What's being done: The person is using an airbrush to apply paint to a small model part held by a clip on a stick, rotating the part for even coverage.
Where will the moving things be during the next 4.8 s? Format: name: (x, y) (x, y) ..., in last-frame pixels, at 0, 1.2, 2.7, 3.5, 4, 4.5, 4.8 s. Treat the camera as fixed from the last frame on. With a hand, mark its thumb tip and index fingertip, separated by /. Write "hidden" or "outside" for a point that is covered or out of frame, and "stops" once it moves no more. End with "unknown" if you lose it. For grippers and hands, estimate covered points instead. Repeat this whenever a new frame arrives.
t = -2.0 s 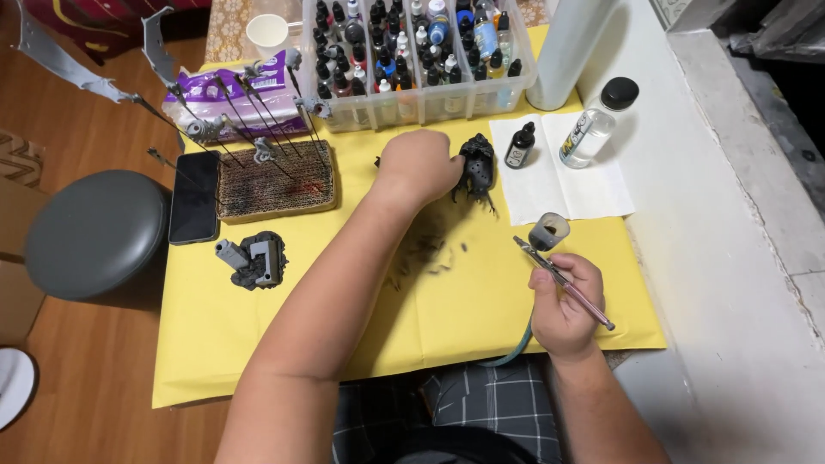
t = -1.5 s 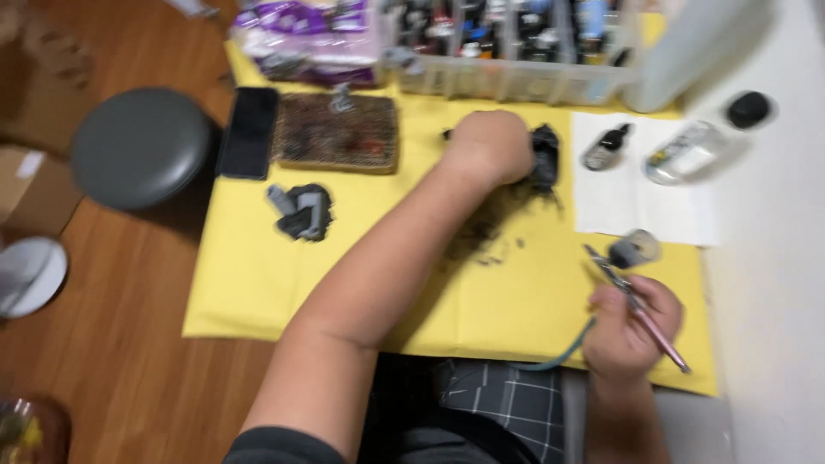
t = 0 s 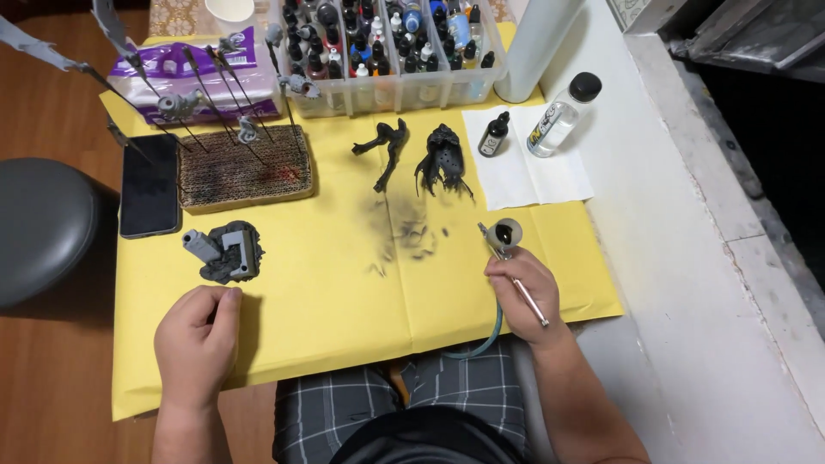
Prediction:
airbrush with paint cup: (512, 271) (509, 267) (516, 260) (471, 267) (465, 269) stops
small gray claw model part on a stick: (247, 130) (247, 130) (395, 233) (391, 240) stops
left hand: (231, 293)/(233, 321) (259, 172)/(249, 151) (357, 255)/(364, 249) (350, 261)/(357, 263) stops
right hand: (492, 274)/(487, 271) (495, 273)/(486, 270) (506, 255)/(517, 240) (457, 259)/(456, 247) (453, 264)/(454, 253) stops

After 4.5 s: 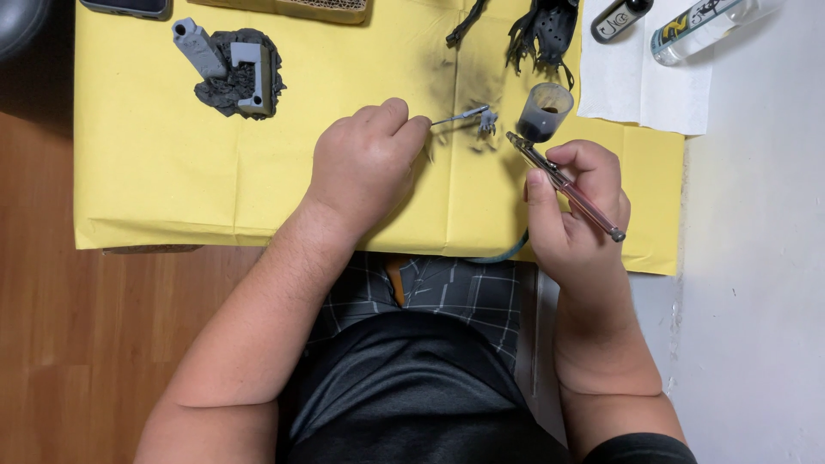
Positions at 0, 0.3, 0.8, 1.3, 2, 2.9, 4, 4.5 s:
airbrush with paint cup: (558, 179) (559, 179) (554, 180) (561, 183) (552, 181) (536, 194) (565, 175) (571, 178)
right hand: (544, 170)/(553, 159) (542, 169)/(556, 158) (537, 170)/(550, 159) (546, 172)/(559, 161) (536, 167)/(544, 153) (523, 187)/(532, 177) (546, 165)/(552, 148) (552, 164)/(560, 145)

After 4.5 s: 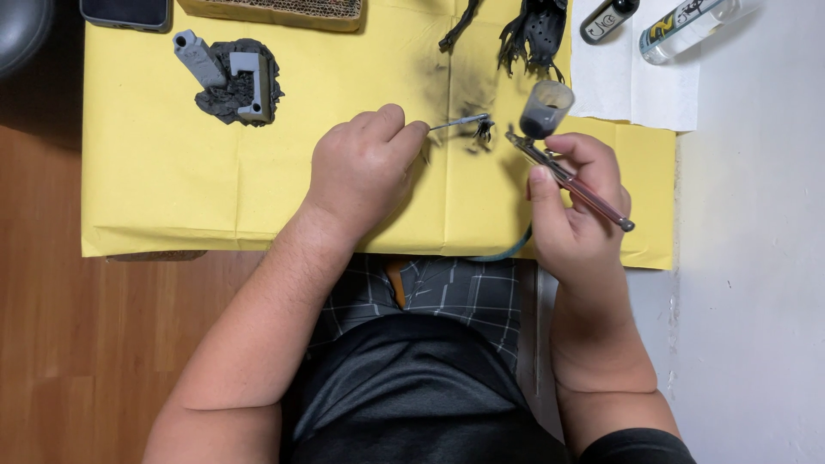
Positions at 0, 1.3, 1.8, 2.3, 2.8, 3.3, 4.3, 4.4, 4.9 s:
small gray claw model part on a stick: (472, 120) (469, 119) (473, 122) (477, 127) (478, 130) (478, 132) (479, 137) stops
right hand: (545, 163)/(551, 143) (544, 173)/(551, 160) (563, 163)/(568, 144) (561, 165)/(571, 150) (557, 172)/(562, 156) (560, 176)/(569, 163) (560, 170)/(571, 157) (557, 175)/(567, 162) (558, 172)/(565, 151)

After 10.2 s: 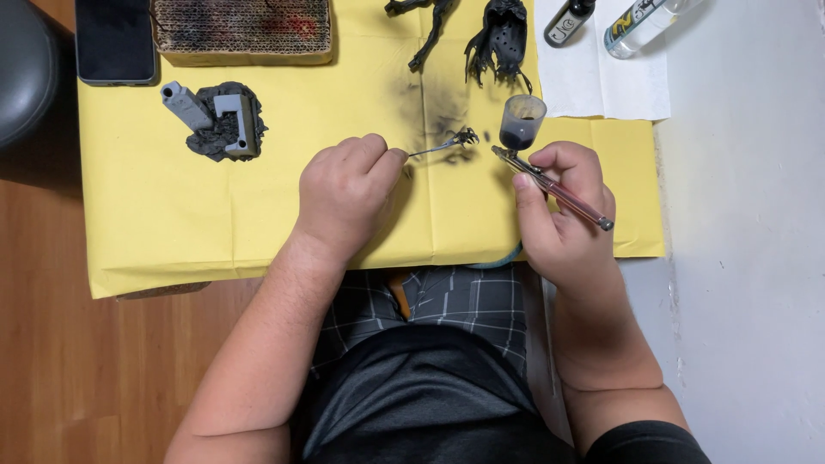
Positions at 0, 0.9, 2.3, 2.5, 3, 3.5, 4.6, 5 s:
airbrush with paint cup: (545, 183) (524, 196) (536, 194) (528, 198) (543, 195) (545, 194) (546, 186) (525, 178)
small gray claw model part on a stick: (451, 142) (452, 143) (447, 139) (446, 139) (448, 133) (455, 137) (450, 133) (443, 122)
left hand: (375, 154)/(387, 170) (374, 155)/(386, 171) (371, 153)/(383, 169) (369, 154)/(383, 169) (374, 148)/(384, 167) (388, 145)/(400, 168) (394, 143)/(408, 159) (408, 143)/(424, 155)
right hand: (533, 172)/(539, 161) (510, 187)/(515, 176) (522, 183)/(531, 171) (515, 188)/(522, 179) (526, 182)/(531, 162) (533, 181)/(536, 170) (532, 174)/(539, 157) (511, 168)/(512, 151)

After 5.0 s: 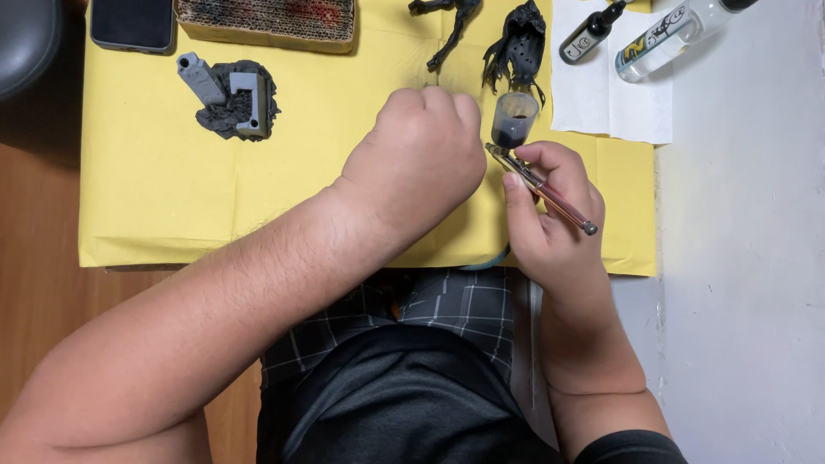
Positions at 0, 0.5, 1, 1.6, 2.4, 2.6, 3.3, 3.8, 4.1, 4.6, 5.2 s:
airbrush with paint cup: (535, 183) (562, 187) (570, 195) (535, 188) (500, 177) (505, 172) (500, 183) (508, 182) (505, 184) (508, 183) (505, 165)
small gray claw model part on a stick: (459, 119) (451, 106) (380, 86) (407, 99) (436, 126) (438, 126) (439, 126) (437, 125) (437, 124) (435, 124) (428, 115)
left hand: (422, 137)/(436, 151) (405, 132)/(410, 136) (300, 132)/(304, 126) (334, 149)/(339, 151) (403, 177)/(412, 178) (406, 174)/(416, 177) (405, 173)/(418, 178) (405, 174)/(417, 174) (403, 172)/(415, 175) (402, 174)/(415, 176) (395, 163)/(405, 164)
right hand: (521, 171)/(524, 154) (548, 174)/(558, 154) (557, 182)/(566, 164) (524, 176)/(529, 156) (479, 170)/(494, 155) (484, 167)/(500, 151) (481, 177)/(496, 161) (488, 176)/(501, 153) (484, 177)/(497, 162) (487, 176)/(502, 163) (486, 163)/(496, 145)

